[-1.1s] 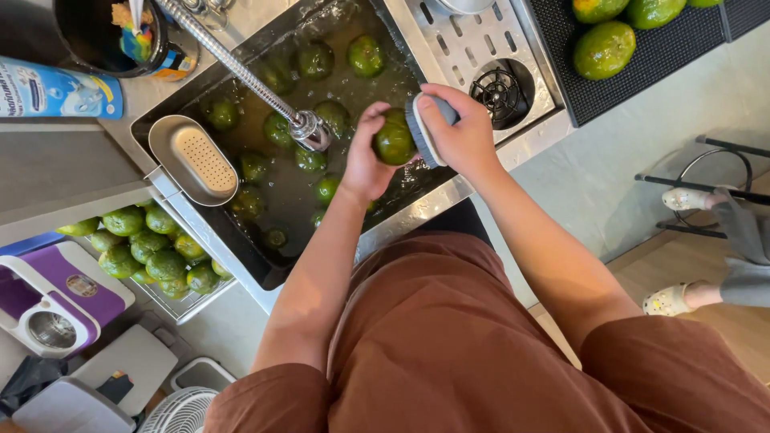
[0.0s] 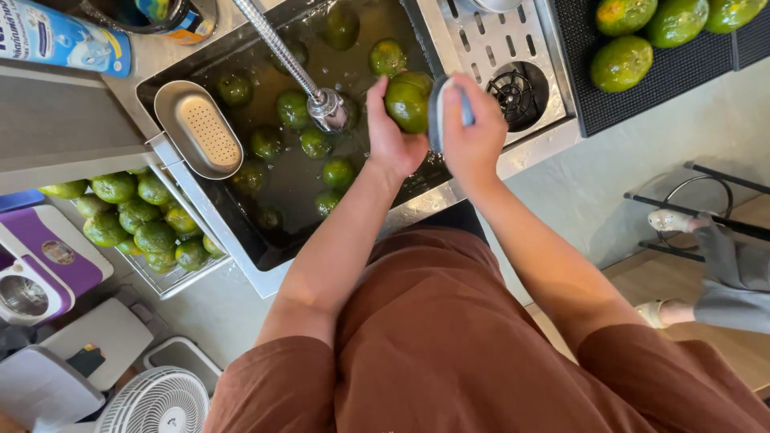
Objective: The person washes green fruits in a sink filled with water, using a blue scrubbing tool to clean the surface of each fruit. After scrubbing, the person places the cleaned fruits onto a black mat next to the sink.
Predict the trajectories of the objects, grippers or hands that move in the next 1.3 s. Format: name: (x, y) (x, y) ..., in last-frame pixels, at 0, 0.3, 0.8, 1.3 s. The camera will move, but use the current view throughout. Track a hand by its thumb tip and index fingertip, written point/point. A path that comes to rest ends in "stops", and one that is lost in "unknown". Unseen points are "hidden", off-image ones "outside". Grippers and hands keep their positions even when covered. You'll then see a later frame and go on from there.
round green citrus fruit: (409, 102) (404, 117) (400, 170) (395, 138)
blue and white scrub brush: (450, 113) (496, 86) (510, 48) (507, 48)
left hand: (385, 77)/(419, 82) (378, 92)/(410, 89) (369, 124)/(377, 135) (386, 136)/(384, 121)
right hand: (446, 105)/(447, 88) (505, 58)/(515, 62) (500, 48)/(550, 18) (387, 166)/(388, 108)

